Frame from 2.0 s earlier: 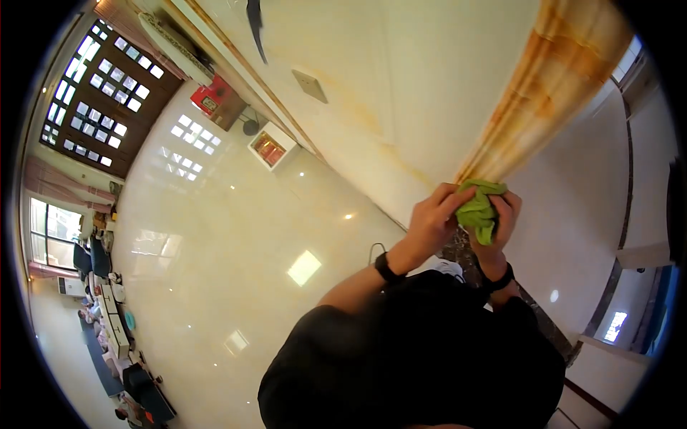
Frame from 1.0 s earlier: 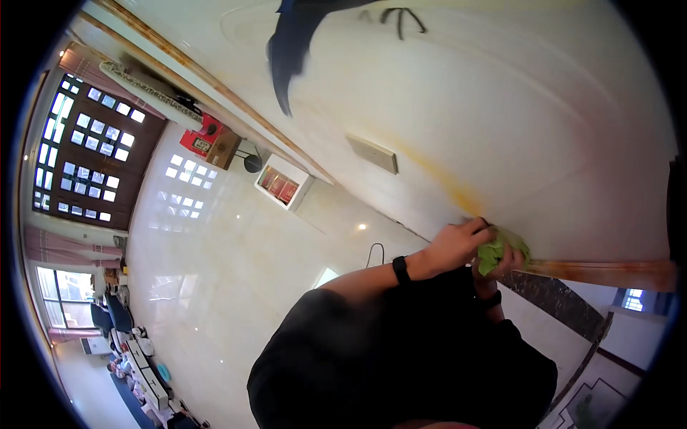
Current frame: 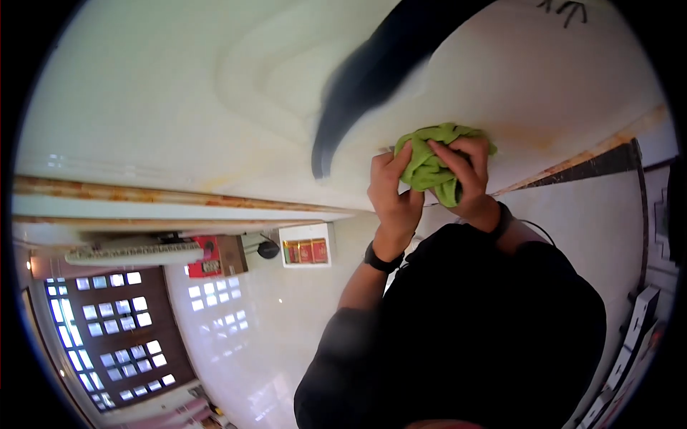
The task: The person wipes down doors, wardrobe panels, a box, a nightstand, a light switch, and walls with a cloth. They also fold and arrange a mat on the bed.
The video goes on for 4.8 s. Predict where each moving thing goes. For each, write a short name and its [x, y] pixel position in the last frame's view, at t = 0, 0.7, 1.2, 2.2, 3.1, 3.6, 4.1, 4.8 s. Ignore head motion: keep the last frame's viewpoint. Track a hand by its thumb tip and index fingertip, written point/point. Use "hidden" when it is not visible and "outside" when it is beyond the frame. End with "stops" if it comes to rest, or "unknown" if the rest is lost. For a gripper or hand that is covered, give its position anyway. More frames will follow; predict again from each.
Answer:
green cloth: [436, 158] [514, 167] [442, 147] [469, 179] [441, 185] [336, 196] [385, 197] [398, 175]
left hand: [417, 170]/[410, 142] [498, 179]/[510, 157] [432, 169]/[428, 134] [461, 195]/[462, 169] [427, 192]/[436, 177] [322, 204]/[320, 189] [373, 207]/[377, 186] [384, 183]/[390, 164]
right hand: [429, 170]/[431, 140] [506, 174]/[518, 156] [444, 160]/[451, 125] [470, 191]/[472, 166] [440, 192]/[443, 179] [349, 208]/[342, 185] [389, 212]/[392, 186] [405, 185]/[406, 162]

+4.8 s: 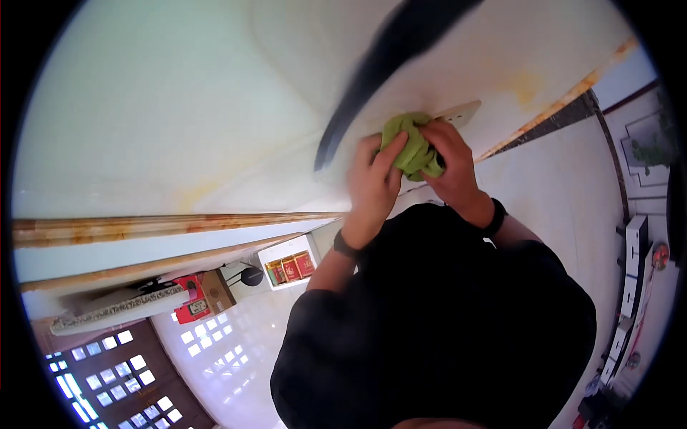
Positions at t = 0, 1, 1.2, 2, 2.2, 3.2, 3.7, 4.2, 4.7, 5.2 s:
green cloth: [411, 146] [336, 184] [393, 170] [580, 98] [569, 107] [646, 145] hidden hidden hidden hidden
left hand: [394, 159]/[405, 133] [332, 195]/[323, 176] [376, 182]/[383, 159] [570, 109]/[578, 93] [557, 118]/[565, 104] [643, 138]/[648, 140] unknown
right hand: [418, 156]/[419, 129] [349, 195]/[337, 173] [401, 181]/[399, 157] [586, 110]/[591, 95] [575, 117]/[577, 105] [644, 150]/[649, 146] unknown

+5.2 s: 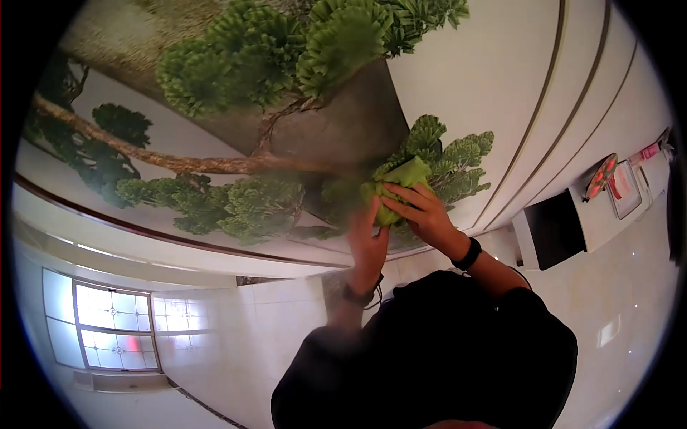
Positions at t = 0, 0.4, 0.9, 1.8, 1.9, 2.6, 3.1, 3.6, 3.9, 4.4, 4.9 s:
green cloth: [399, 190] [438, 188] [405, 199] [437, 204] [419, 211] [330, 208] [292, 232] [275, 229] [277, 241] [208, 253] [211, 255]
left hand: [385, 221]/[377, 198] [420, 208]/[434, 187] [388, 220]/[390, 199] [428, 213]/[437, 196] [409, 224]/[417, 207] [327, 227]/[319, 199] [294, 239]/[284, 223] [271, 238]/[260, 223] [275, 247]/[266, 233] [212, 259]/[198, 252] [216, 261]/[201, 250]
right hand: [408, 212]/[387, 200] [443, 198]/[434, 184] [416, 211]/[395, 203] [449, 213]/[439, 195] [432, 218]/[419, 204] [348, 222]/[325, 201] [303, 240]/[282, 227] [283, 234]/[275, 218] [288, 244]/[275, 231] [219, 257]/[199, 250] [224, 257]/[205, 249]

